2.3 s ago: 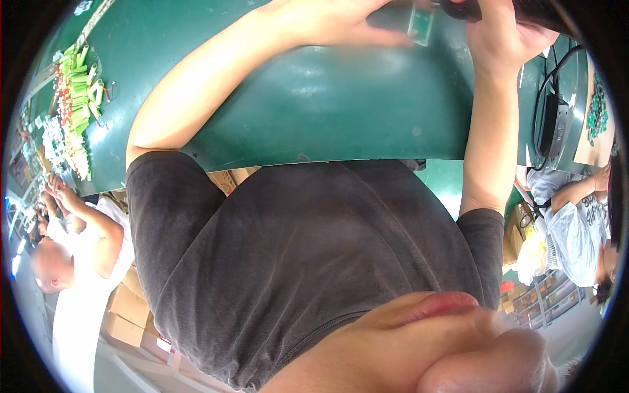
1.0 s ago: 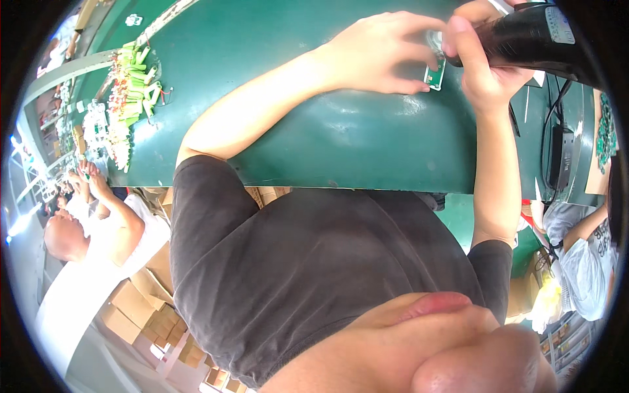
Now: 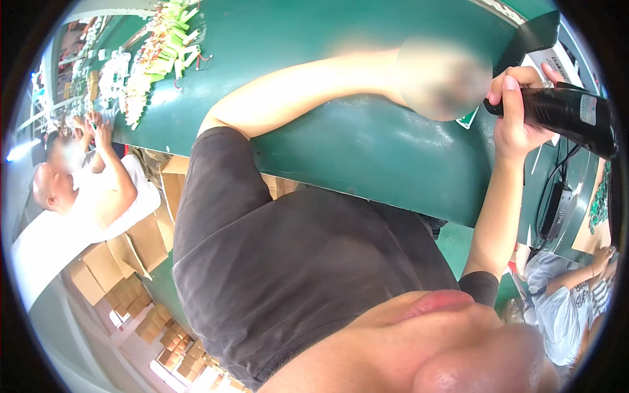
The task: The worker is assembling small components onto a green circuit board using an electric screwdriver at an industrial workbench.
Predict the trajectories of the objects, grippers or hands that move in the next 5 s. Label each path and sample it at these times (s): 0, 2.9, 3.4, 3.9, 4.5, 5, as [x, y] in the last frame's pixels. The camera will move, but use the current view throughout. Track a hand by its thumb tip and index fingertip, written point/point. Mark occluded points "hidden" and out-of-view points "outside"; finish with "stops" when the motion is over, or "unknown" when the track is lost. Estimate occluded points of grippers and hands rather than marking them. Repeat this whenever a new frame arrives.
black electric screwdriver: [558, 111] hidden hidden [533, 118] [538, 109] [549, 97]
left hand: [450, 119]/[468, 109] [459, 121]/[470, 106] [459, 122]/[470, 106] [459, 121]/[469, 105] [458, 121]/[467, 105] [437, 17]/outside

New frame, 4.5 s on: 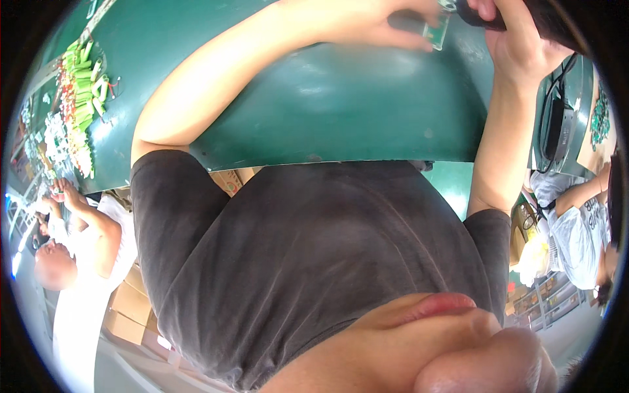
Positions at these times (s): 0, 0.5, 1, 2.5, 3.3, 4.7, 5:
black electric screwdriver: [536, 20] hidden hidden [572, 67] [551, 38] [566, 64] [570, 64]
green circuit board in clear housing: hidden hidden hidden [428, 8] [421, 22] hidden hidden
green circuit board in clear housing: hidden hidden hidden outside [399, 8] [399, 8] [429, 17]

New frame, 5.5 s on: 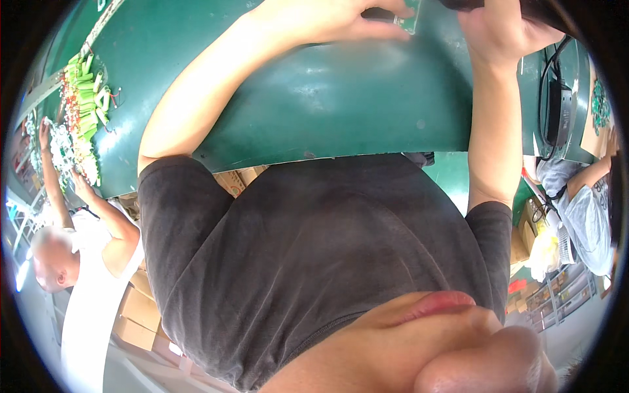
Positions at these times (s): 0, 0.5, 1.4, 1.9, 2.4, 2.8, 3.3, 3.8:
black electric screwdriver: [526, 10] outside outside hidden hidden [535, 7] outside outside
green circuit board in clear housing: hidden hidden hidden outside [404, 7] [405, 14] stops

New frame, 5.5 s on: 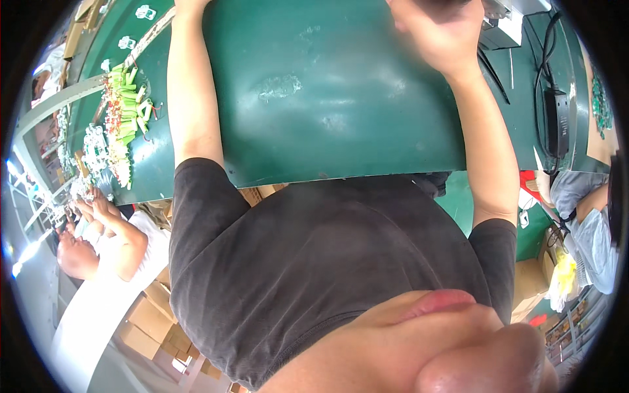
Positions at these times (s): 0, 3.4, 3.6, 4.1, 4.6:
black electric screwdriver: [444, 7] [474, 25] [476, 23] [480, 16] [475, 17]
left hand: outside [396, 64]/[400, 46] stops

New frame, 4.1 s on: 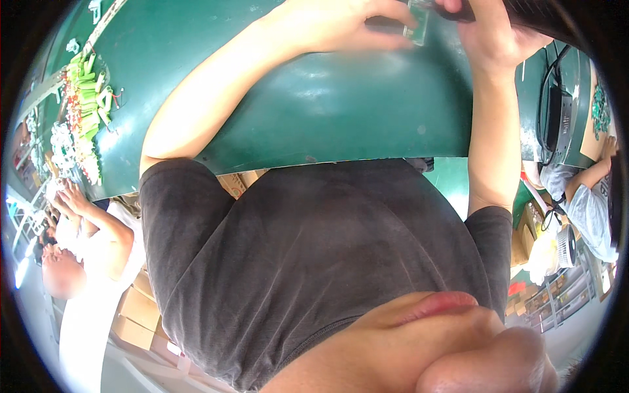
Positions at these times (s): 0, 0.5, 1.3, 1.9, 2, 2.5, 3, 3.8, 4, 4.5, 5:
black electric screwdriver: [526, 14] [519, 12] hidden hidden hidden hidden hidden [539, 8] [530, 5] hidden hidden
green circuit board in clear housing: [417, 24] [414, 24] [415, 10] hidden hidden hidden hidden hidden hidden hidden hidden
green circuit board in clear housing: hidden hidden hidden hidden hidden hidden outside [410, 11] [411, 12] outside hidden

